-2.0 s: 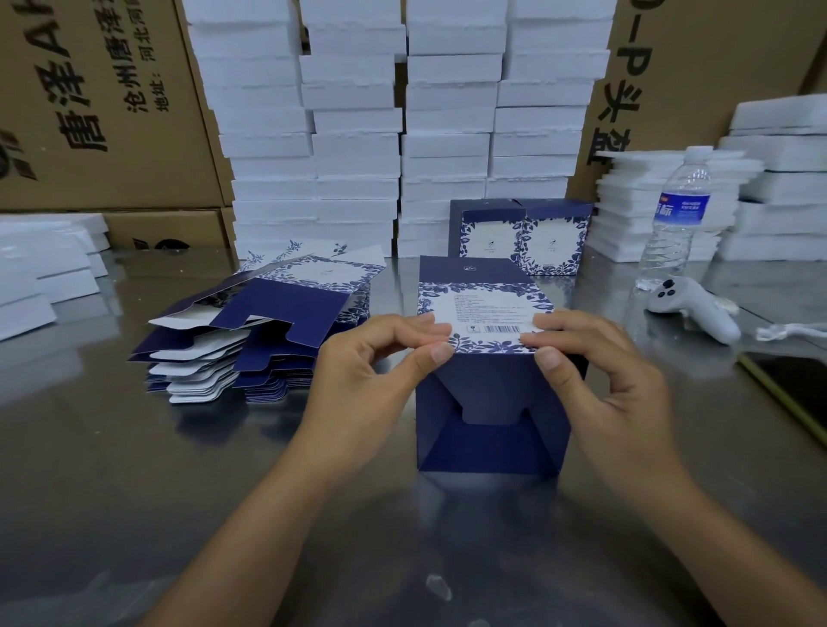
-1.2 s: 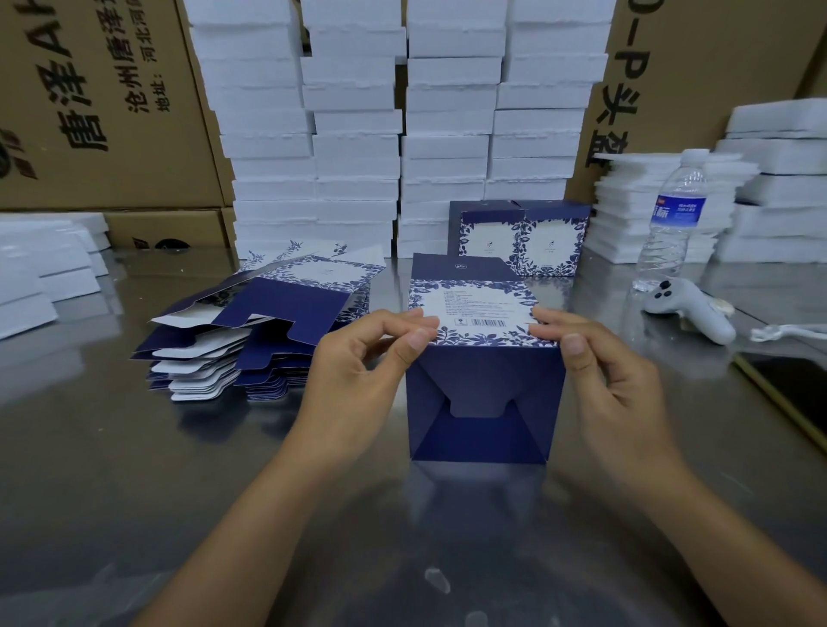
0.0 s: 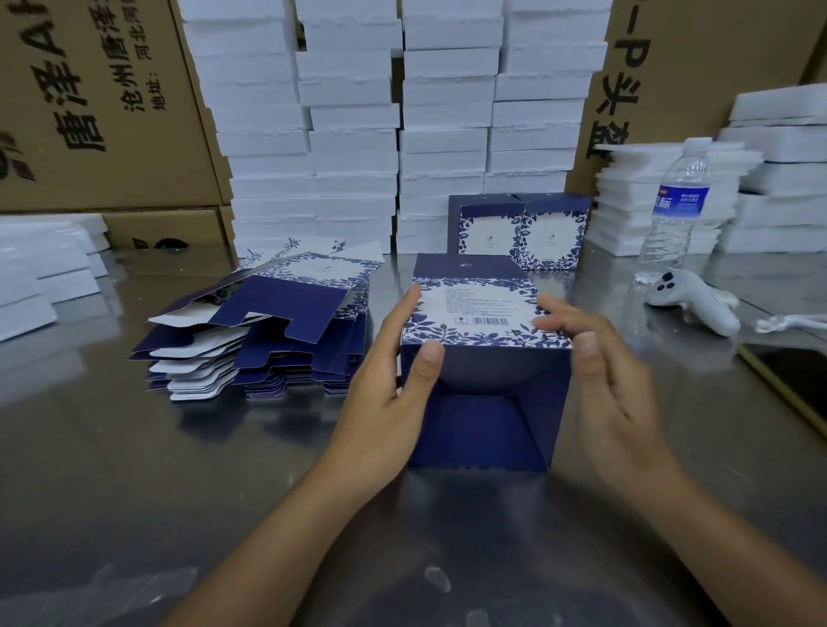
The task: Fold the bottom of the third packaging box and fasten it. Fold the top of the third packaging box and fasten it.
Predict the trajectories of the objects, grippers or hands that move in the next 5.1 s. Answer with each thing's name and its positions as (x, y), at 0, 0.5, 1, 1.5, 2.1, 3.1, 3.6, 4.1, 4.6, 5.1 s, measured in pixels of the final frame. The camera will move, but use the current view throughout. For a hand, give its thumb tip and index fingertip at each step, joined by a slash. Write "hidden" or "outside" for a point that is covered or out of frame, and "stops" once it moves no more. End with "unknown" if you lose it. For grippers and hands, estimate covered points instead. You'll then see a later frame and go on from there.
navy floral packaging box: (483, 365) (488, 360) (467, 332) (478, 309) (486, 305) (460, 300) (449, 299) (436, 296) (445, 363) (462, 372)
left hand: (436, 341)/(421, 277) (399, 313)/(419, 276) (341, 307)/(395, 296) (364, 332)/(400, 334) (510, 421)/(458, 259) (470, 410)/(412, 257) (462, 400)/(381, 250) (463, 395)/(390, 245) (418, 333)/(393, 262) (400, 323)/(413, 335)
right hand: (575, 327)/(531, 324) (573, 320)/(511, 308) (555, 331)/(550, 295) (519, 371)/(601, 244) (478, 410)/(478, 392) (457, 379)/(439, 352) (426, 378)/(421, 341) (429, 331)/(415, 305) (460, 268)/(441, 240) (426, 315)/(440, 340)

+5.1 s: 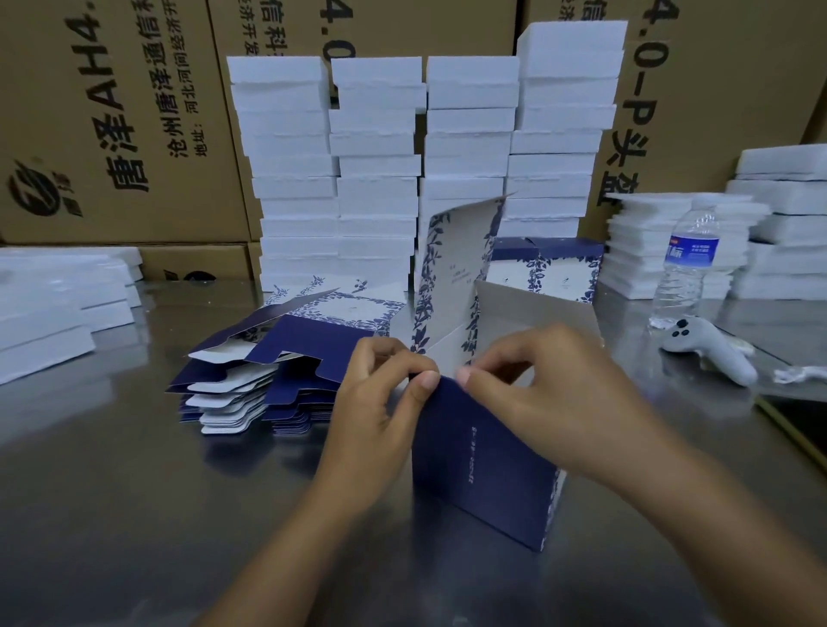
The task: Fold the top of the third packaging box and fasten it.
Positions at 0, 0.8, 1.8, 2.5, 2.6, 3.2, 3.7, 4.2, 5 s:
navy floral packaging box: (488, 420) (486, 404) (470, 400) (468, 409) (472, 415) (469, 432) (475, 432) stops
left hand: (429, 370)/(441, 381) (444, 361)/(447, 382) (394, 349)/(404, 366) (415, 345)/(407, 357) (400, 344)/(402, 347) (409, 351)/(407, 314) (411, 354)/(415, 321) (406, 355)/(407, 311) (407, 358)/(409, 318)
right hand: (456, 365)/(468, 388) (487, 362)/(493, 384) (521, 361)/(524, 390) (531, 369)/(515, 381) (579, 351)/(562, 341) (522, 372)/(566, 412) (529, 380)/(552, 409) (513, 344)/(531, 388) (517, 340)/(548, 342)

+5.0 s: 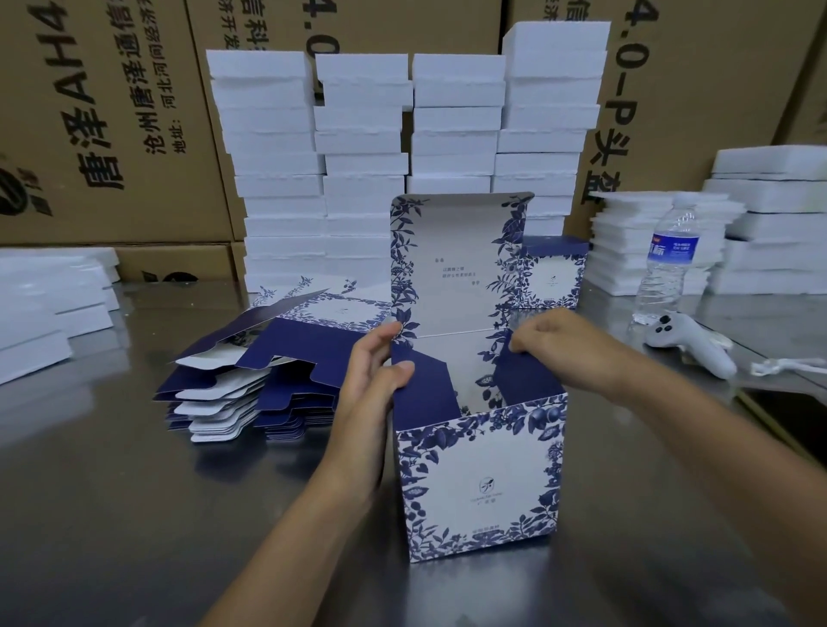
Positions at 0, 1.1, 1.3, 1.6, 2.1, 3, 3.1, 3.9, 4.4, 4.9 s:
navy floral packaging box: (478, 437) (491, 439) (494, 439) (502, 454) (502, 451) (500, 449) (501, 451) (500, 455) stops
left hand: (404, 362)/(406, 321) (418, 355)/(396, 303) (417, 352)/(426, 328) (408, 344)/(435, 349) (417, 355)/(425, 337) (456, 339)/(456, 351) (455, 339)/(457, 349) (432, 337)/(428, 362) (421, 334)/(411, 365) (420, 337)/(406, 367)
right hand: (512, 341)/(544, 343) (508, 331)/(506, 321) (526, 334)/(524, 347) (509, 303)/(506, 339) (448, 333)/(457, 351) (473, 334)/(478, 348) (482, 336)/(490, 351) (503, 335)/(512, 357) (515, 336)/(508, 353) (527, 327)/(518, 326)

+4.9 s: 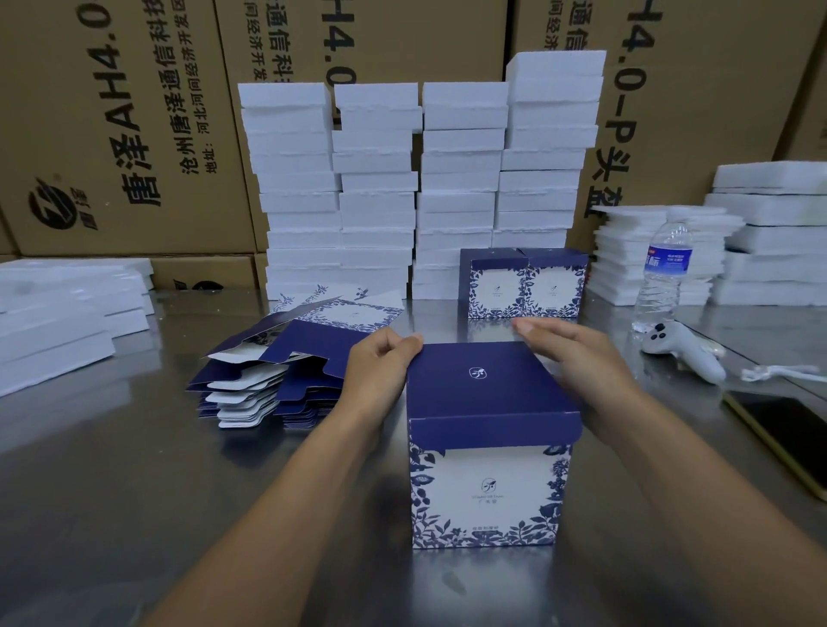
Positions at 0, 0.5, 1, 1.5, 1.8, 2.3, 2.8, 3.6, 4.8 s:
navy floral packaging box: (490, 442) (489, 428) (482, 398) (481, 395) (480, 395) (482, 393) (482, 395) (471, 360) hidden
left hand: (419, 335)/(405, 360) (423, 332)/(418, 335) (461, 364)/(456, 369) (456, 361)/(453, 365) (456, 361)/(455, 366) (441, 364)/(449, 359) (431, 367)/(451, 355) (458, 380)/(456, 332) unknown
right hand: (512, 327)/(504, 326) (471, 411)/(473, 389) (465, 368)/(470, 366) (498, 367)/(499, 361) (497, 364)/(499, 363) (524, 366)/(514, 352) (542, 359)/(515, 351) (440, 388)/(483, 315) unknown

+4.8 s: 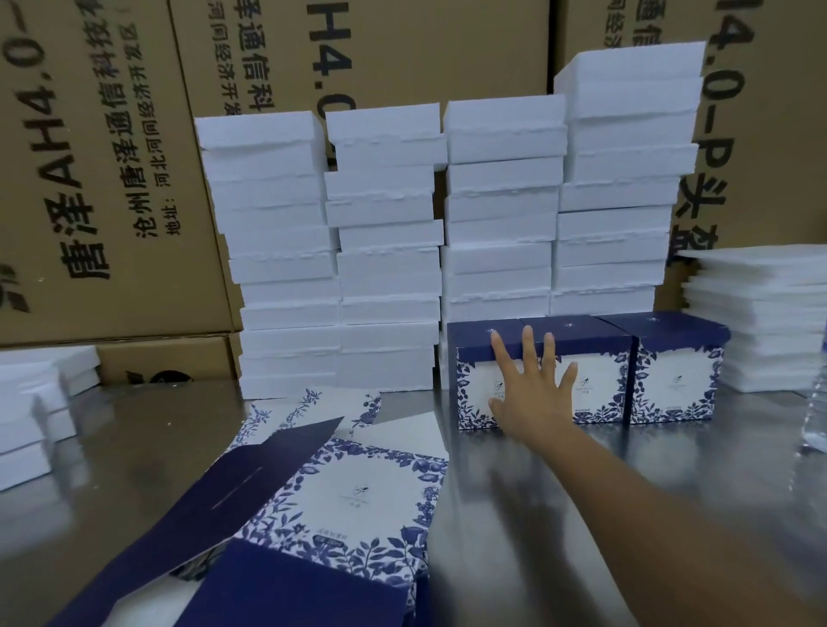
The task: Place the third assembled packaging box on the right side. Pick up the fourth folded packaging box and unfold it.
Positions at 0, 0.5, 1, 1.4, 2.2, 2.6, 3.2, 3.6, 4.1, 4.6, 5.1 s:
flat navy floral box blank: (291, 498) (394, 500) (533, 503) (684, 506) outside outside outside outside outside outside outside

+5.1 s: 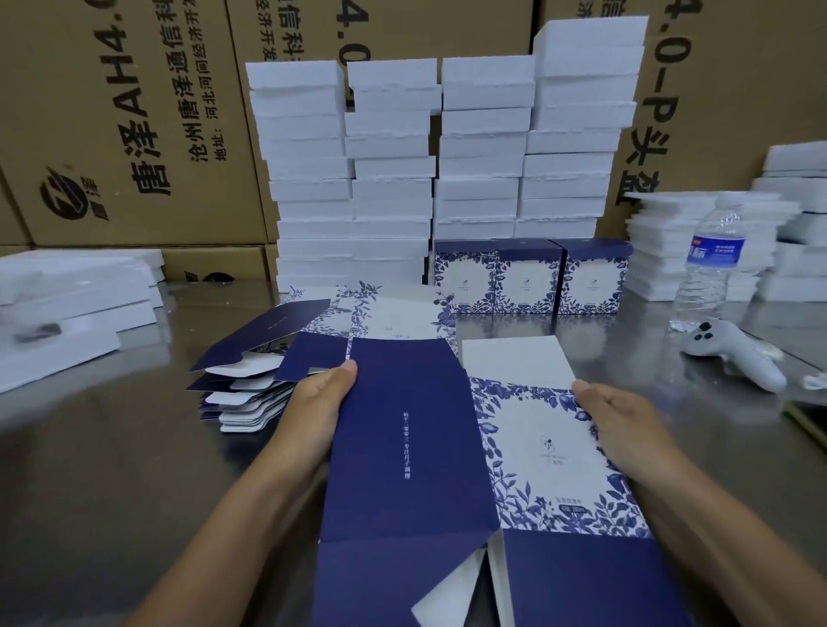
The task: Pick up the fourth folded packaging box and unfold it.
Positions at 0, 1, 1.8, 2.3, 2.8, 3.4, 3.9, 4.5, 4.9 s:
flat navy floral box blank: (478, 452) hidden (462, 379) (490, 383) (473, 424) (482, 450) (470, 436) (466, 418) (470, 406)

